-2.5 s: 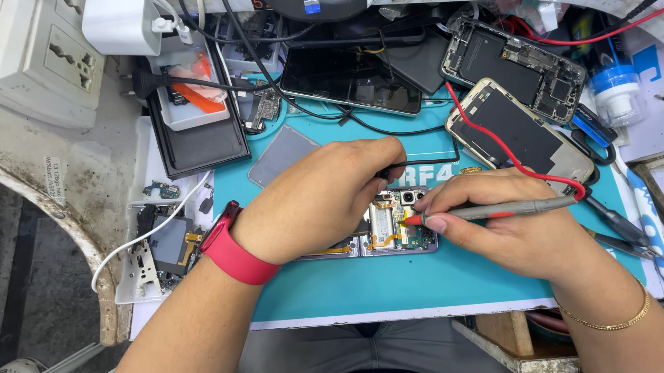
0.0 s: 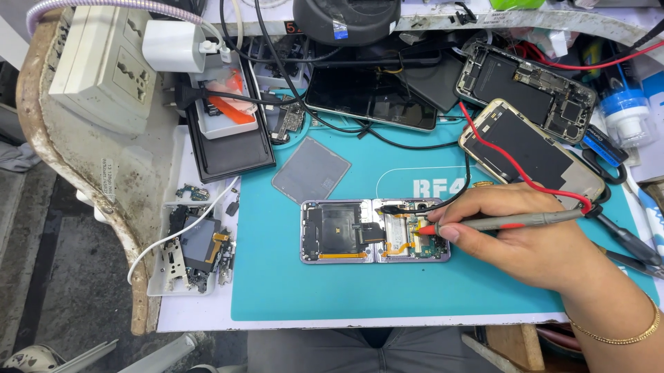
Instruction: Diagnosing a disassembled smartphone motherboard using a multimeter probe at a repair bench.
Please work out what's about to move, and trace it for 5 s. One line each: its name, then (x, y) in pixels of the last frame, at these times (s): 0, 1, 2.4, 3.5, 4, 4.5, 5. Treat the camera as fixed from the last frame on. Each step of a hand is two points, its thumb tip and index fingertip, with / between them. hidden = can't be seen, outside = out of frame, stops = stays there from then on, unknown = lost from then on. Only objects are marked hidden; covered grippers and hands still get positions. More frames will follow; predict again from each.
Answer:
black multimeter probe with black lead: (396, 210) (396, 182) (390, 185) stops

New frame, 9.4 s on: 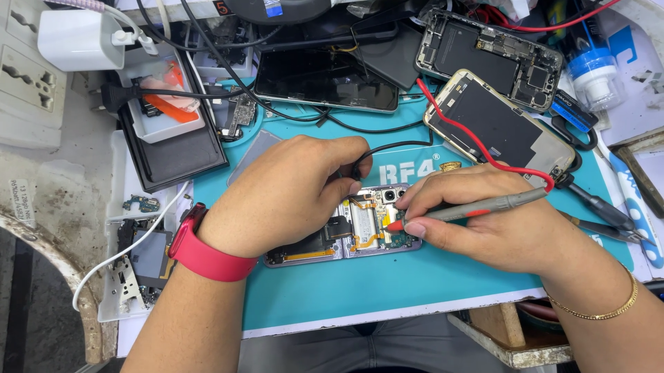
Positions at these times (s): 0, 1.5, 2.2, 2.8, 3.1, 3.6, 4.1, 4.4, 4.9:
right hand: (411, 228)/(409, 229) (409, 221)/(418, 218) stops

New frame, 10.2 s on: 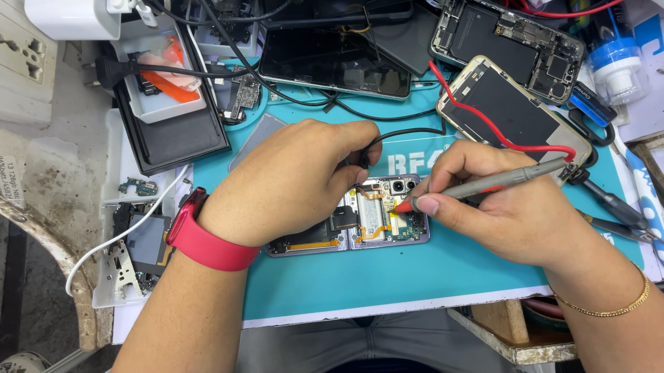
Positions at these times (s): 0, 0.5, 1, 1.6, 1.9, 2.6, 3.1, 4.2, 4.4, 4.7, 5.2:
grey multimeter probe with red tip and lead: (479, 186) (480, 184) (479, 185) (492, 174) (491, 179) (487, 182) (486, 183) (489, 176) stops
right hand: (423, 200)/(432, 200) (422, 199)/(432, 197) (422, 200)/(432, 197) (432, 185)/(449, 181) (430, 191)/(444, 188) (426, 193)/(441, 191) (424, 194)/(439, 193) (429, 186)/(447, 184) stops

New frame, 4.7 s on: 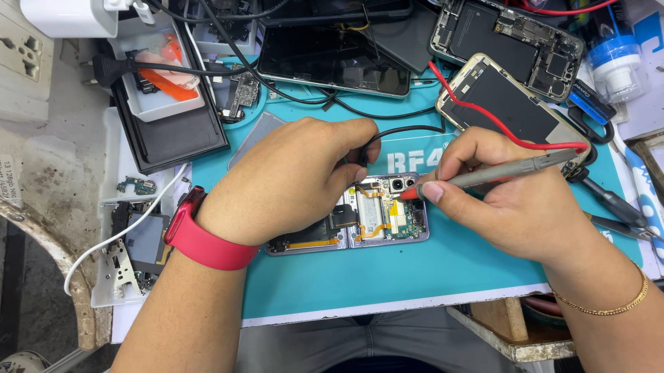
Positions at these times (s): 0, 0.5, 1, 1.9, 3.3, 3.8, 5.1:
right hand: (427, 185)/(446, 183) (427, 185)/(445, 184) (426, 186)/(445, 184) (427, 184)/(442, 179) (429, 183)/(441, 177) (425, 187)/(435, 180) (424, 188)/(433, 178)

